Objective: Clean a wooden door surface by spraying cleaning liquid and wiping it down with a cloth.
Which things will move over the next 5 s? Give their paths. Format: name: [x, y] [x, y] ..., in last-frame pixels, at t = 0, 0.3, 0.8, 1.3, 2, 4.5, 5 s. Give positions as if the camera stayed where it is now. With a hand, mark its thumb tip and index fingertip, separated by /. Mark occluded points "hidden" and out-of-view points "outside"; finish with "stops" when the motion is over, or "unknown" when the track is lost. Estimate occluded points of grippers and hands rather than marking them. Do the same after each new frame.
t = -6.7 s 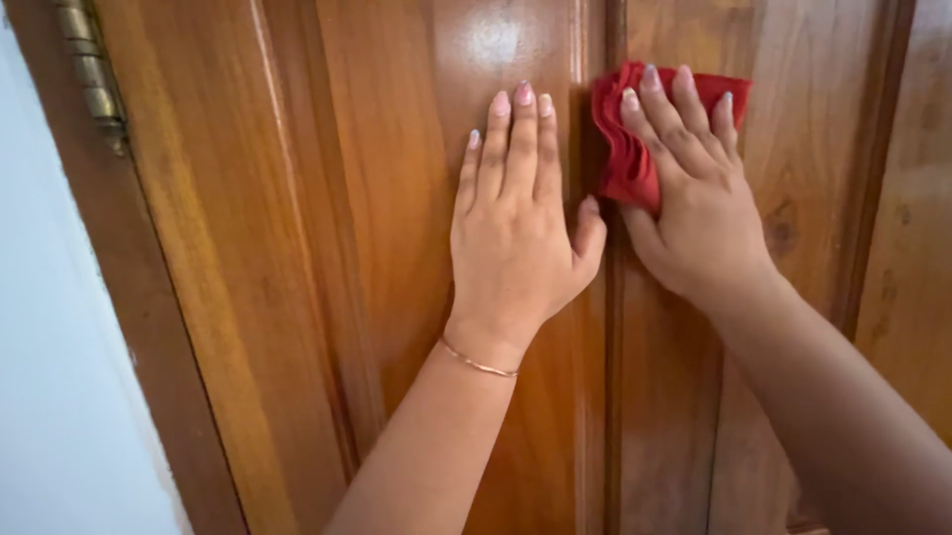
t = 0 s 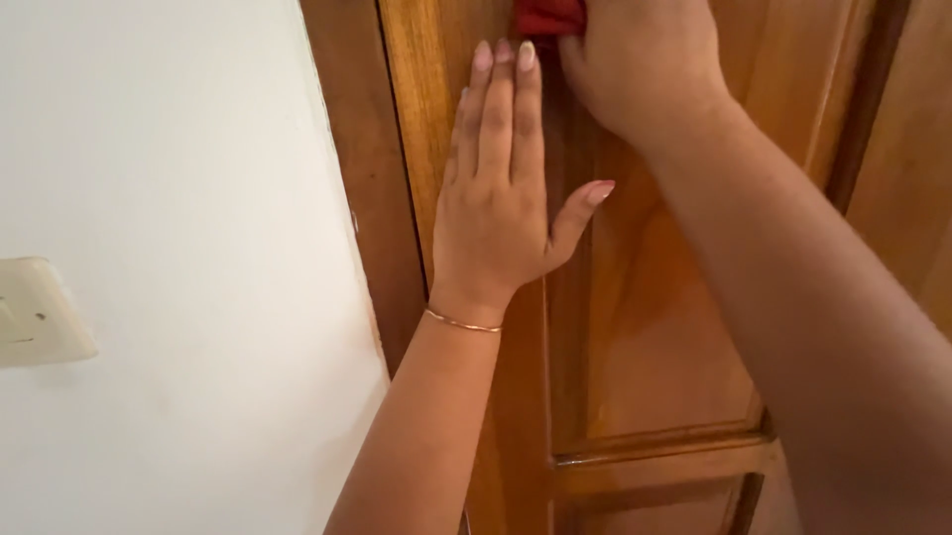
red folded cloth: [556, 13] [622, 32] [632, 93] [643, 97] [664, 210] [631, 180] [712, 183]
left hand: [612, 180]/[525, 57] [621, 158]/[528, 38] [634, 170]/[556, 50] [635, 180]/[555, 65] [617, 208]/[558, 116] [631, 260]/[556, 134] [628, 243]/[560, 135]
right hand: [573, 46]/[590, 13] [596, 81]/outside [607, 156]/[595, 46] [610, 150]/[601, 56] [672, 250]/[644, 169] [576, 227]/[579, 142] [648, 221]/[676, 134]

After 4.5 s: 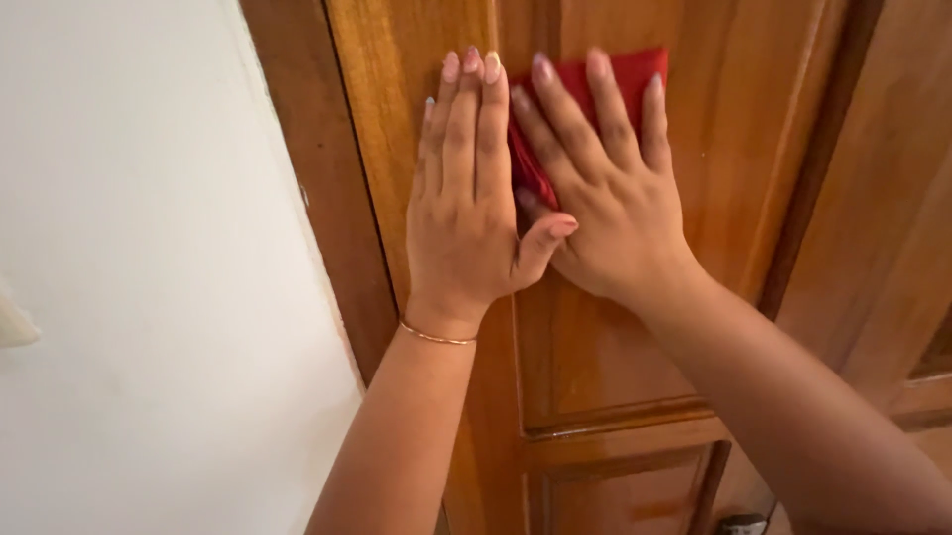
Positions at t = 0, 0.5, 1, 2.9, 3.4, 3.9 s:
red folded cloth: [588, 122] [681, 122] hidden [884, 115] [893, 64] [873, 67]
left hand: [575, 219]/[491, 68] [577, 197]/[499, 69] [707, 215]/[636, 66] [801, 224]/[716, 77] [803, 209]/[717, 68] [782, 241]/[719, 97]
right hand: [529, 178]/[527, 77] [611, 169]/[642, 64] unknown

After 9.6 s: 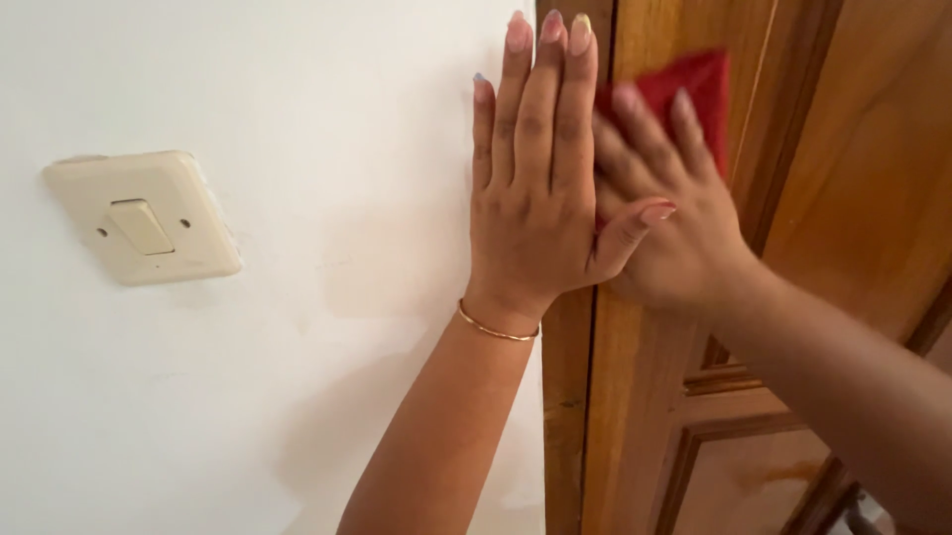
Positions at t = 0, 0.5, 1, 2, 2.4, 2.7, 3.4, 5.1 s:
red folded cloth: [662, 126] hidden hidden [674, 178] [664, 203] [677, 185] [756, 85] hidden
left hand: [667, 196]/[570, 40] [664, 203]/[560, 44] [668, 201]/[570, 50] [684, 220]/[602, 76] [680, 235]/[585, 93] [687, 223]/[597, 92] [689, 226]/[599, 93] [690, 242]/[602, 121]

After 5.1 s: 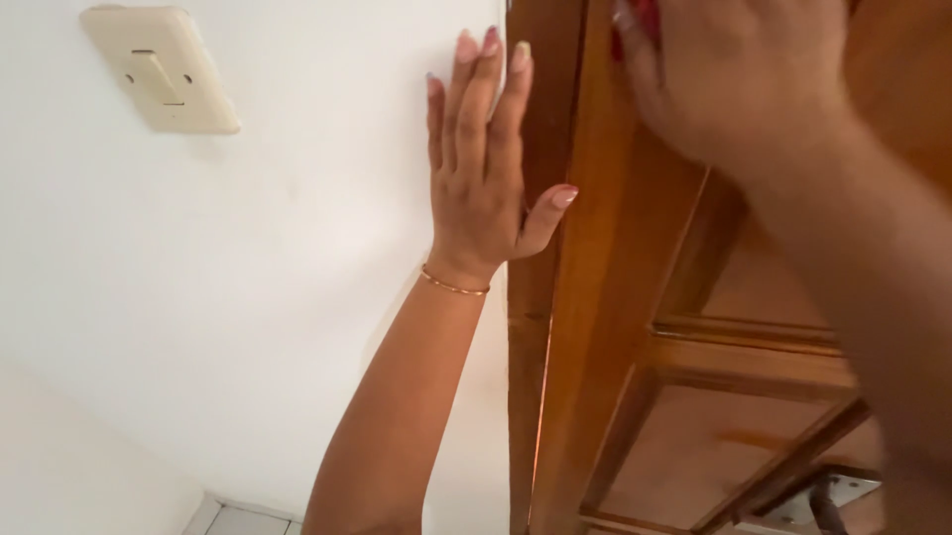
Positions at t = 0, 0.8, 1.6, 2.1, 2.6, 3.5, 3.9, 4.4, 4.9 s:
red folded cloth: hidden [562, 236] [553, 300] [552, 325] [584, 322] [741, 108] [937, 7] outside outside
left hand: [568, 182]/[513, 54] [496, 253]/[467, 152] [493, 260]/[473, 161] [493, 259]/[476, 161] [501, 255]/[475, 159] [668, 247]/[608, 117] [836, 133]/outside outside outside

